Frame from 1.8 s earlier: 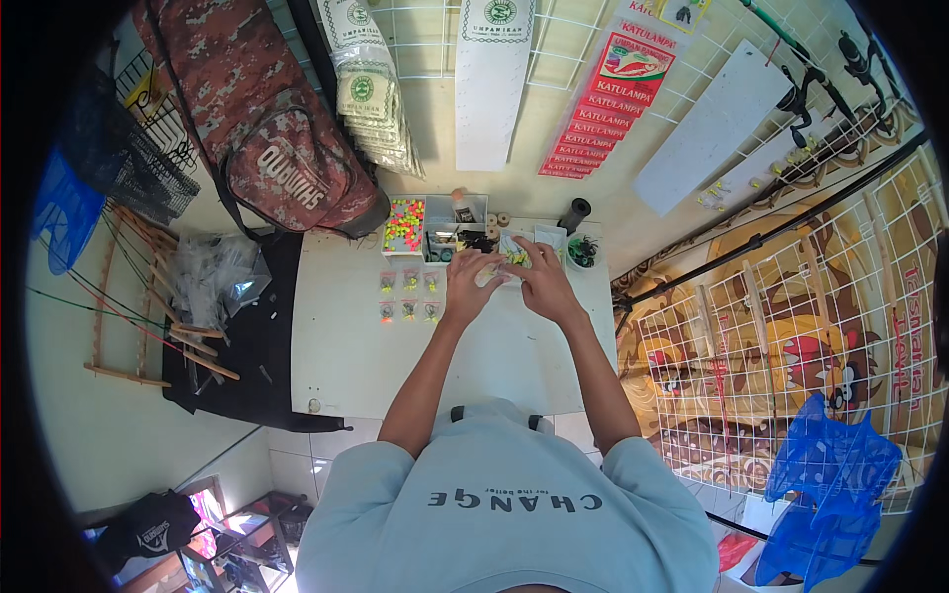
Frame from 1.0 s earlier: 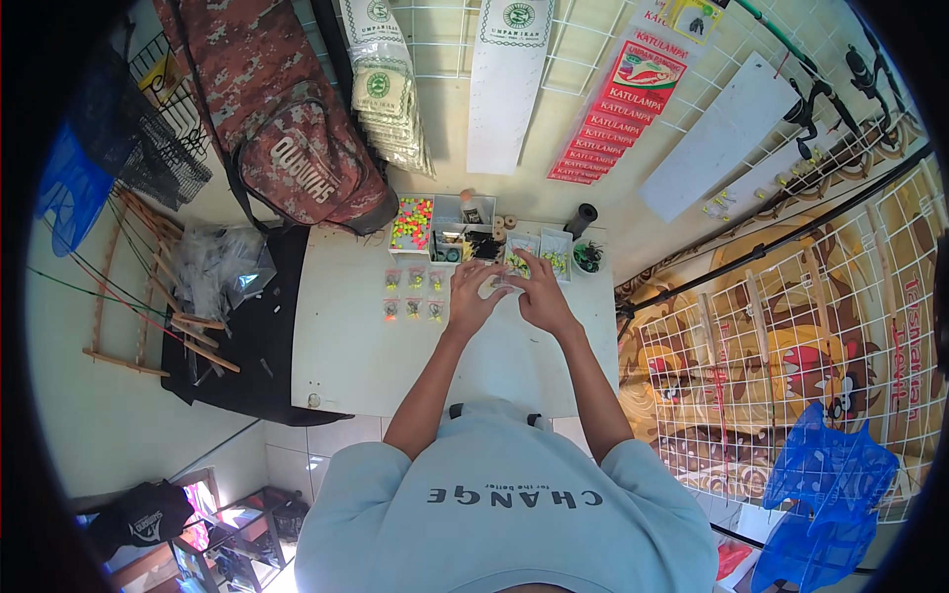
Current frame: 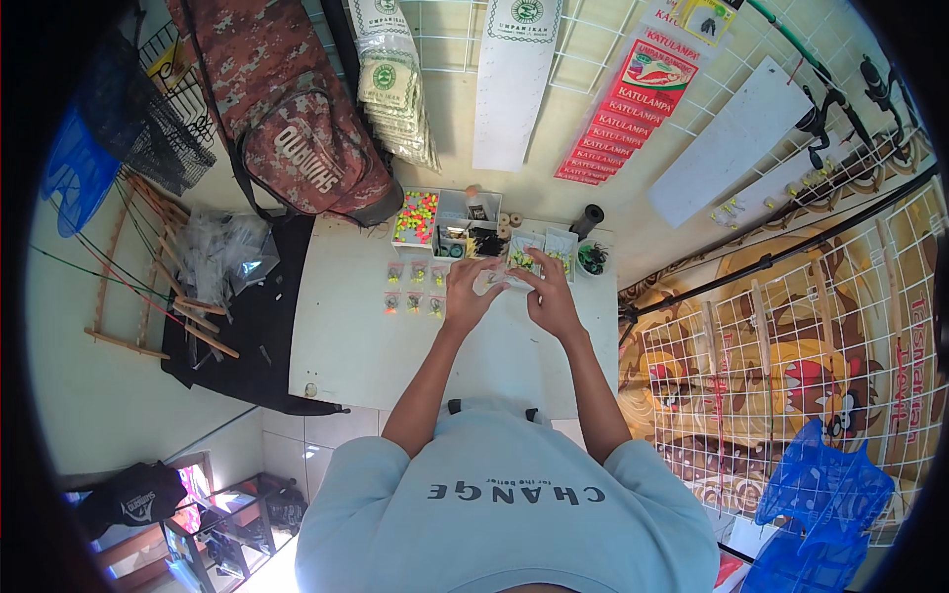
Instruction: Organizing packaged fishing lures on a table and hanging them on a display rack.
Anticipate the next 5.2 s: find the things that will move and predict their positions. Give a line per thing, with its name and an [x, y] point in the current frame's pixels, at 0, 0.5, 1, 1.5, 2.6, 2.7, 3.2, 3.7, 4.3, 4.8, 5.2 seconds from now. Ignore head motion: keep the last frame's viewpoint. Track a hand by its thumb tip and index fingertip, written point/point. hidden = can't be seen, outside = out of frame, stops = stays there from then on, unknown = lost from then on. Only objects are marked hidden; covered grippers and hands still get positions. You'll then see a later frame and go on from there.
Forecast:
small clear zip bag with yellow lures: [497, 277] [498, 282] [501, 281] [501, 282] [503, 284] [503, 284] [502, 283] [498, 289] [467, 317] [445, 318] [436, 308]
left hand: [503, 288]/[497, 261] [509, 293]/[505, 265] [508, 292]/[501, 266] [511, 293]/[506, 267] [507, 294]/[503, 269] [507, 294]/[502, 269] [505, 295]/[502, 271] [493, 288]/[491, 280] [462, 310]/[460, 308] [441, 311]/[435, 301] [429, 312]/[428, 301]
right hand: [538, 295]/[512, 272] [530, 295]/[503, 280] [537, 293]/[512, 275] [537, 295]/[512, 279] [533, 298]/[509, 280] [533, 295]/[511, 278] [511, 285]/[517, 260] [507, 289]/[507, 269] [478, 317]/[479, 315] [456, 320]/[457, 318] [449, 312]/[451, 312]

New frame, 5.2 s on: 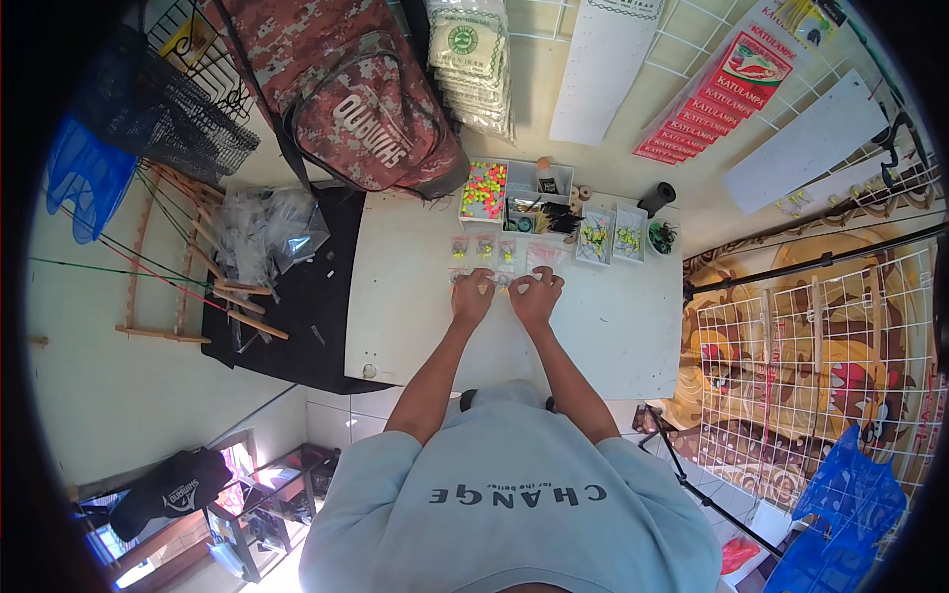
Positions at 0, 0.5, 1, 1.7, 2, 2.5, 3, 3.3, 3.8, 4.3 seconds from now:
left hand: [491, 286]/[490, 275] [494, 293]/[493, 279] [495, 304]/[491, 286] [497, 301]/[494, 285] [497, 302]/[493, 286] [496, 301]/[490, 285] [520, 301]/[518, 289] [534, 299]/[536, 283] [539, 302]/[542, 279] [540, 308]/[540, 291]
right hand: [513, 286]/[515, 287] [515, 287]/[519, 285] [510, 298]/[521, 286] [511, 302]/[517, 288] [511, 301]/[516, 288] [515, 304]/[522, 290] [550, 304]/[553, 291] [558, 300]/[558, 280] [572, 305]/[568, 283] [566, 287]/[572, 283]

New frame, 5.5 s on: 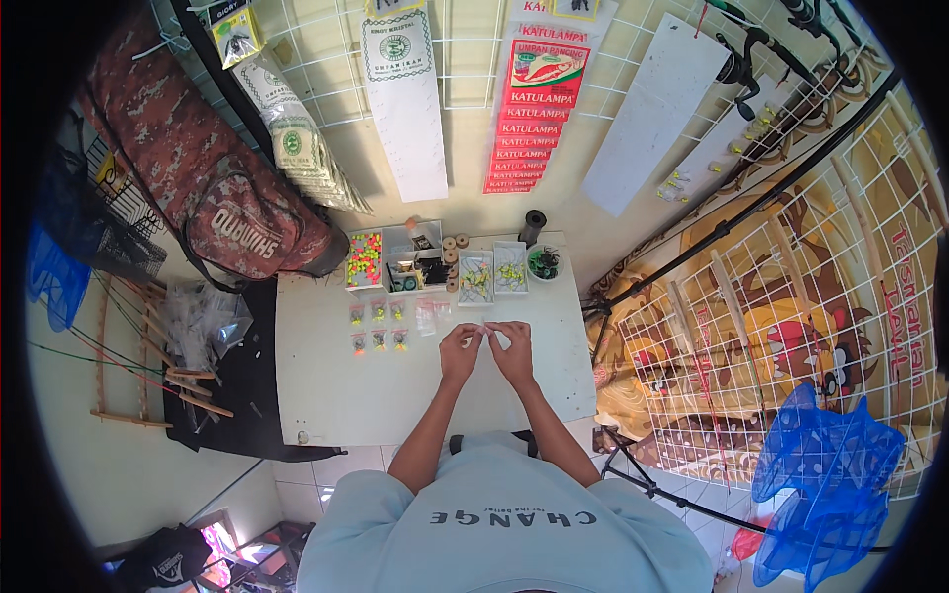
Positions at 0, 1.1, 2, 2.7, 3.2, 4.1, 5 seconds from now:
small clear zip bag: [485, 332] [521, 313] [515, 306] stops
left hand: [480, 331]/[479, 329] [519, 314]/[519, 312] [511, 308]/[511, 306] [511, 305]/[510, 303] [506, 308]/[506, 303] [504, 310]/[500, 305] [503, 309]/[497, 305]
right hand: [489, 334]/[488, 325] [528, 308]/[525, 309] [520, 303]/[520, 301] [520, 300]/[521, 299] [517, 301]/[518, 301] [510, 309]/[509, 302] [515, 304]/[521, 303]

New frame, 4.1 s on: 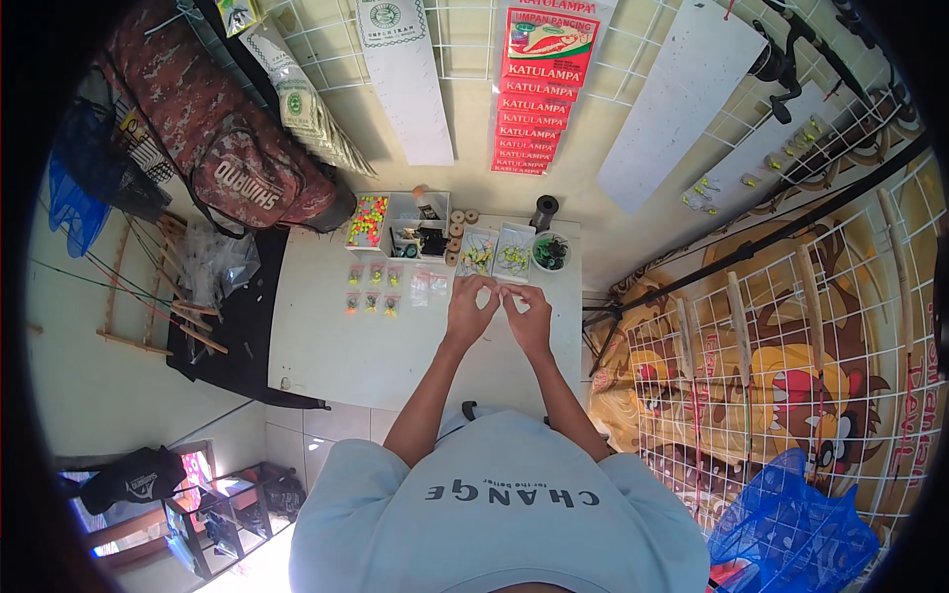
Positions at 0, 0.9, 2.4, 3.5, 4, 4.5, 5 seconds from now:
small clear zip bag: [500, 292] [501, 288] [474, 274] [471, 290] stops
left hand: [497, 293]/[493, 288] [495, 292]/[490, 287] [477, 280]/[478, 260] [475, 302]/[472, 281] [474, 294]/[472, 274] stops
right hand: [502, 293]/[503, 286] [509, 289]/[514, 289] [507, 283]/[508, 275] [501, 289]/[499, 282] [495, 273]/[498, 267] [491, 271]/[495, 268] [497, 261]/[497, 255]

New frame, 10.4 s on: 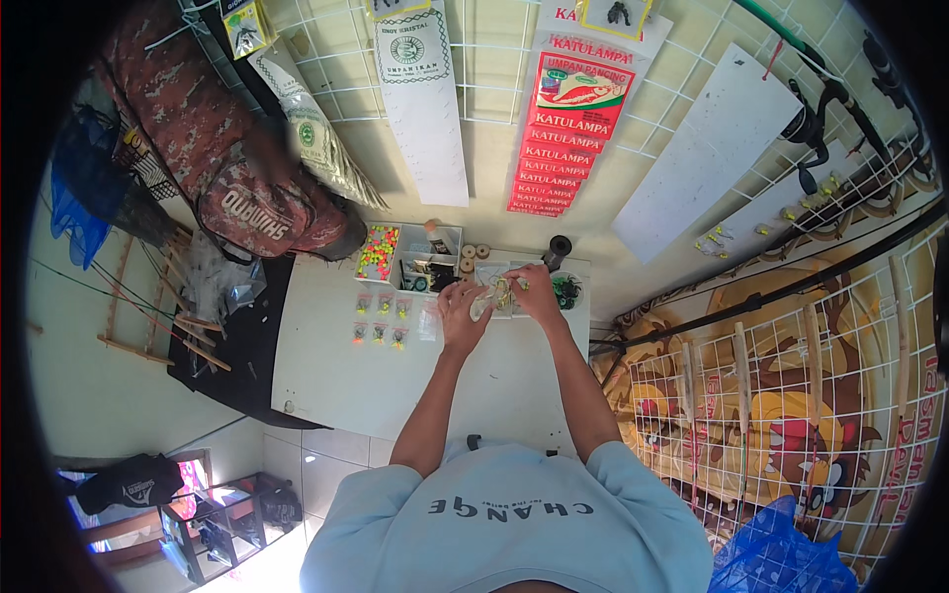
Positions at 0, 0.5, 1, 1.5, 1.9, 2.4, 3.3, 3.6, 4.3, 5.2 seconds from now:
small clear zip bag: [480, 302] [479, 301] [484, 296] [483, 295] [491, 299] [497, 302] [502, 304] [503, 304] [513, 305] [516, 306]
small yellow fishing lure: [498, 286] [498, 266] [498, 280] [496, 272] [491, 295] [494, 303] [498, 306] [500, 305] [510, 306] [513, 307]
left hand: [489, 309]/[485, 290] [489, 307]/[481, 288] [490, 304]/[485, 285] [490, 301]/[483, 282] [500, 305]/[493, 284] [505, 307]/[499, 287] [508, 308]/[504, 288] [508, 309]/[505, 288] [519, 311]/[516, 291] [521, 314]/[520, 293]
right hand: [511, 284]/[507, 274] [512, 263]/[506, 256] [501, 275]/[502, 269] [514, 267]/[508, 257] [512, 291]/[498, 281] [534, 298]/[508, 280] [540, 309]/[521, 296] [538, 313]/[518, 302] [548, 313]/[528, 303] [550, 317]/[529, 307]

